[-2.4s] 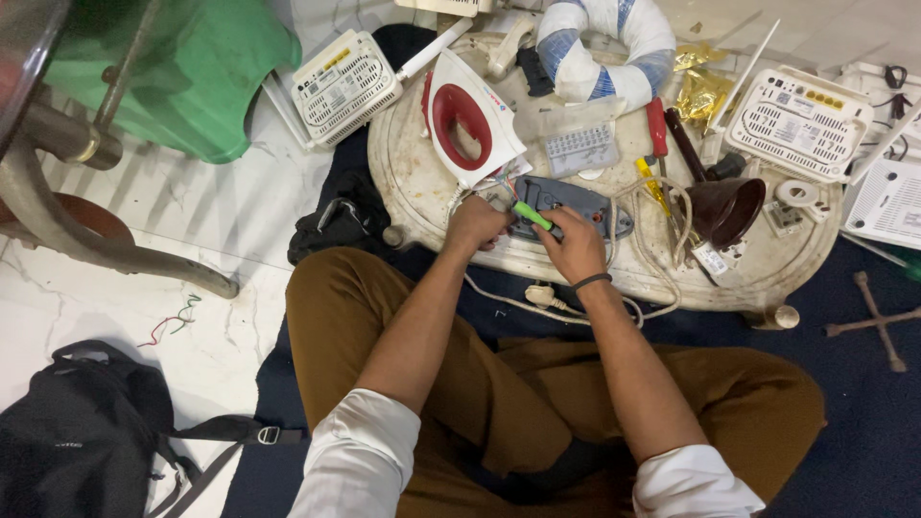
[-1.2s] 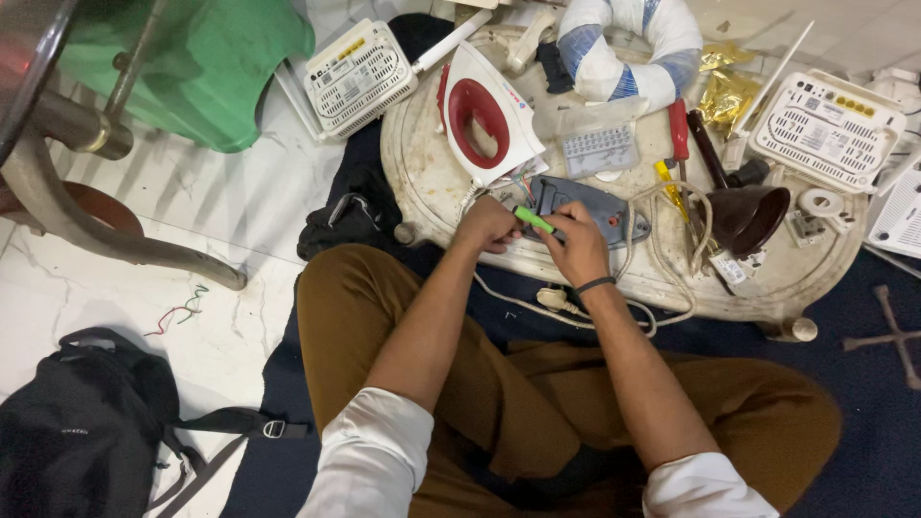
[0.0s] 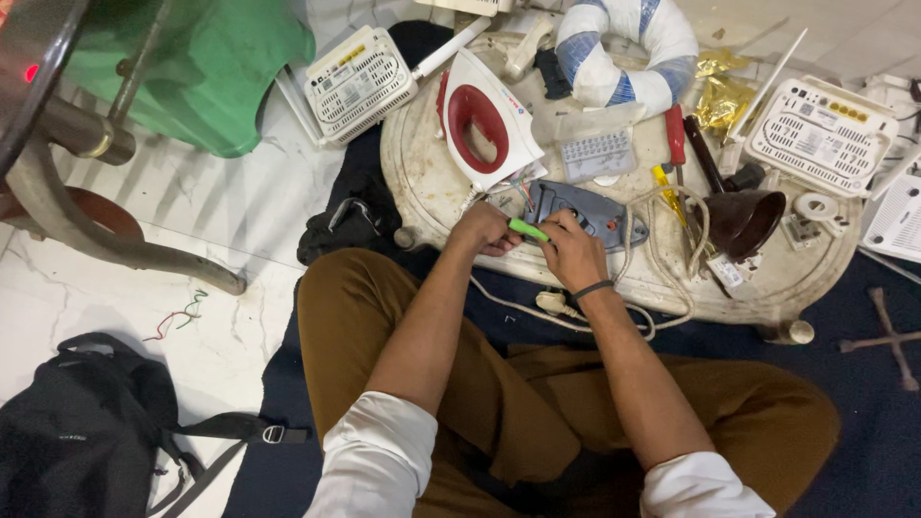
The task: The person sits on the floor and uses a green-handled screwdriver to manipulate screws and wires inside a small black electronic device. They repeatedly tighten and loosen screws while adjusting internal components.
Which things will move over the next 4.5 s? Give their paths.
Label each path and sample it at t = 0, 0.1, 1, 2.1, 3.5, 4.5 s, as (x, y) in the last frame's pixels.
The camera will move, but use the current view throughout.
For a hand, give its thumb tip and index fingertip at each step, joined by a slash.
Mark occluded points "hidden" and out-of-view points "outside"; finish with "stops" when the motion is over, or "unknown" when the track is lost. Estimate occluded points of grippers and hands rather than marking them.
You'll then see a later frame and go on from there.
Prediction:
green-handled screwdriver: (527, 230) (527, 229) (540, 217) (568, 218) (624, 205) (620, 207)
left hand: (516, 228)/(521, 235) (512, 228)/(521, 233) (479, 206)/(483, 208) (548, 225)/(555, 221) stops
right hand: (540, 242)/(537, 227) (539, 242)/(539, 229) (540, 231)/(548, 222) (556, 228)/(562, 222) (614, 204)/(604, 201) (602, 206)/(601, 202)

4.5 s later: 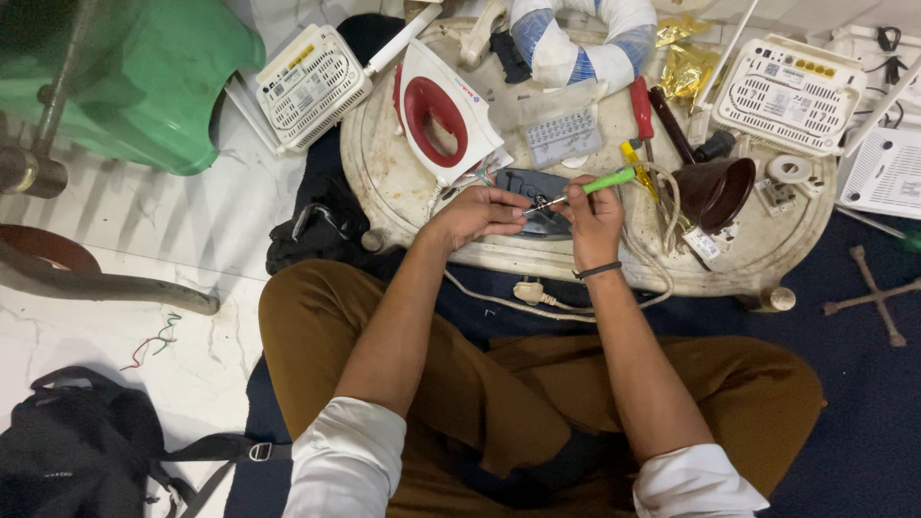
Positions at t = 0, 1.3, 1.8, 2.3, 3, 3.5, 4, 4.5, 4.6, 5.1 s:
green-handled screwdriver: (591, 187) (590, 194) (589, 195) (585, 197) (582, 192) (590, 191) (575, 193) (555, 203) stops
left hand: (517, 213)/(527, 207) (517, 215)/(526, 205) (517, 216)/(525, 205) (517, 217)/(524, 206) (515, 214)/(521, 204) (518, 211)/(524, 201) (497, 187)/(502, 188) stops
right hand: (573, 187)/(572, 184) (566, 191)/(576, 189) (565, 192)/(575, 189) (558, 196)/(570, 191) (557, 193)/(564, 188) (569, 187)/(575, 184) (550, 195)/(557, 190) (531, 206)/(539, 199) stops

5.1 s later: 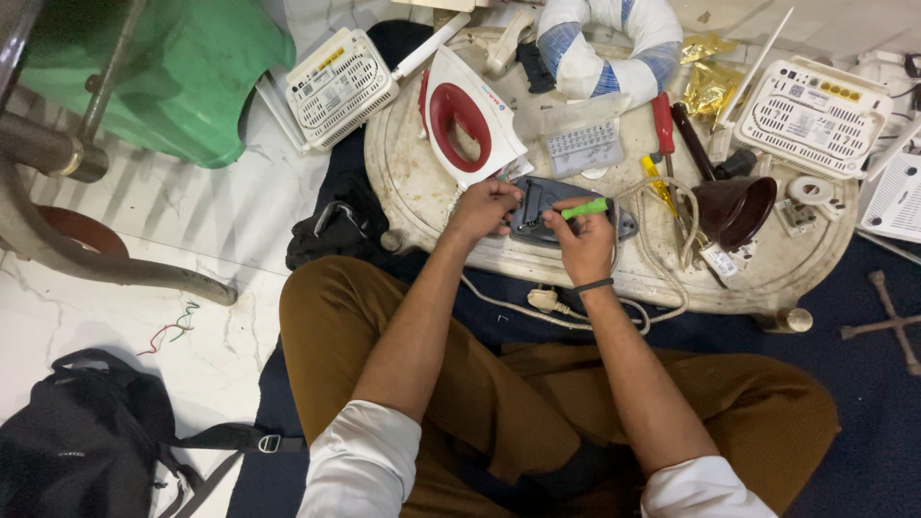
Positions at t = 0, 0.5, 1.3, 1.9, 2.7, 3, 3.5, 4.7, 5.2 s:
green-handled screwdriver: (571, 213) (565, 214) (546, 207) (542, 208) hidden hidden (542, 192) (542, 200) (545, 201)
left hand: (517, 199)/(522, 197) (516, 198)/(521, 197) (511, 225)/(518, 214) (515, 192)/(526, 183) (540, 210)/(549, 194) (545, 213)/(552, 199) (541, 205)/(545, 180) (515, 212)/(509, 221) (514, 213)/(509, 214)
right hand: (548, 215)/(558, 206) (541, 217)/(552, 210) (522, 214)/(539, 207) (520, 217)/(540, 212) (536, 212)/(536, 192) (531, 211)/(550, 202) (529, 216)/(538, 197) (517, 211)/(545, 198) (513, 213)/(536, 198)

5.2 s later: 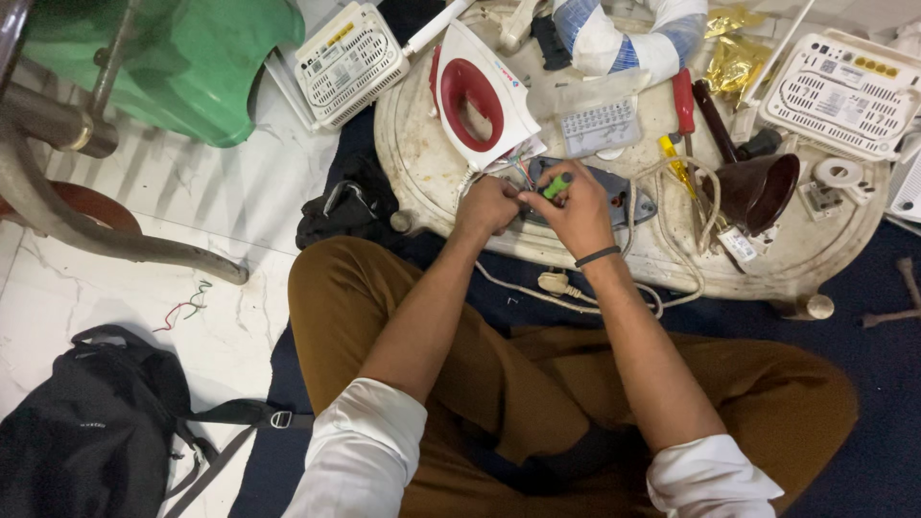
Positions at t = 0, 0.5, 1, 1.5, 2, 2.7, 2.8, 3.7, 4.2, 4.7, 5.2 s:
right hand: (521, 199)/(546, 183) (555, 183)/(553, 156) (542, 191)/(566, 160) (547, 187)/(558, 165) (540, 188)/(556, 168) (538, 185)/(546, 156) (548, 186)/(547, 147) (530, 191)/(538, 165) (542, 188)/(562, 180) (546, 186)/(552, 160) (573, 198)/(558, 187)

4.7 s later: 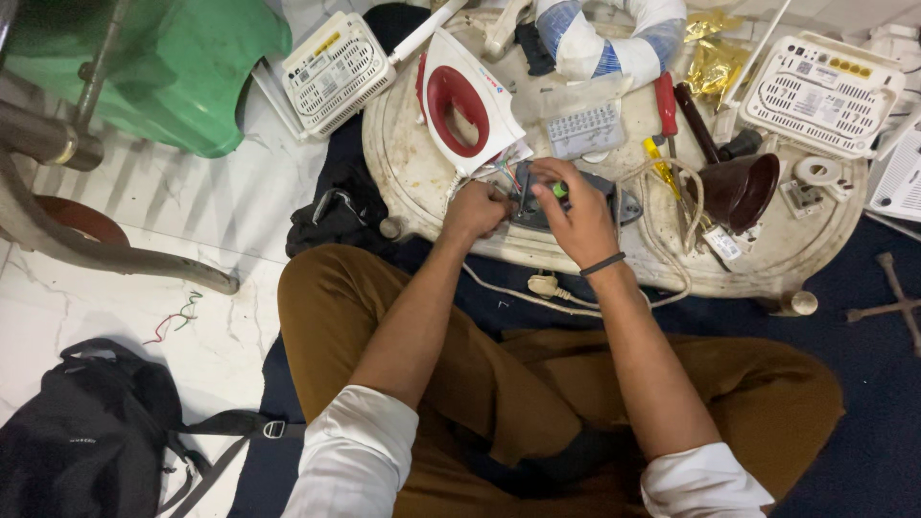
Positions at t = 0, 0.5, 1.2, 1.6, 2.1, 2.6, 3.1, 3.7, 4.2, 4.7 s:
green-handled screwdriver: (557, 191) (556, 197) (558, 213) (547, 200) (550, 215) (552, 210) (550, 207) (570, 199) (603, 188) (616, 182)
left hand: (515, 205)/(506, 213) (517, 206)/(508, 214) (514, 206)/(506, 215) (513, 208)/(505, 214) (514, 207)/(505, 215) (515, 209)/(507, 215) (515, 207)/(507, 216) (514, 208)/(508, 215) (522, 198)/(509, 200) (538, 214)/(538, 206)
right hand: (536, 188)/(541, 162) (563, 199)/(548, 188) (530, 210)/(563, 209) (542, 213)/(544, 182) (522, 217)/(546, 199) (527, 213)/(539, 202) (532, 210)/(550, 195) (545, 201)/(564, 195) (579, 185)/(593, 185) (594, 174)/(605, 177)

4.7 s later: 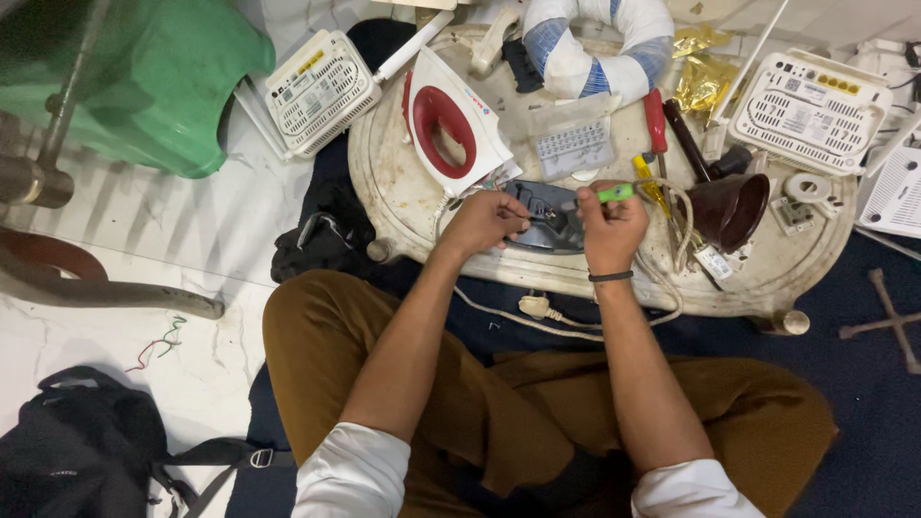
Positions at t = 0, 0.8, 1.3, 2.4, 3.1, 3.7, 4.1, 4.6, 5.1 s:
green-handled screwdriver: (604, 196) (553, 202) (547, 175) (557, 196) (559, 198) (557, 198) (556, 200) (587, 189) (634, 220)
left hand: (527, 227)/(527, 219) (536, 191)/(535, 204) (526, 182)/(534, 164) (501, 135)/(501, 133) (486, 129)/(488, 129) (490, 125)/(489, 124) (492, 128)/(494, 131) (526, 131)/(528, 127) (507, 230)/(505, 225)
right hand: (581, 188)/(593, 190) (540, 199)/(546, 185) (540, 177)/(547, 174) (547, 194)/(553, 190) (547, 195)/(553, 192) (546, 195)/(552, 190) (545, 196)/(551, 192) (570, 179)/(570, 181) (621, 213)/(590, 209)

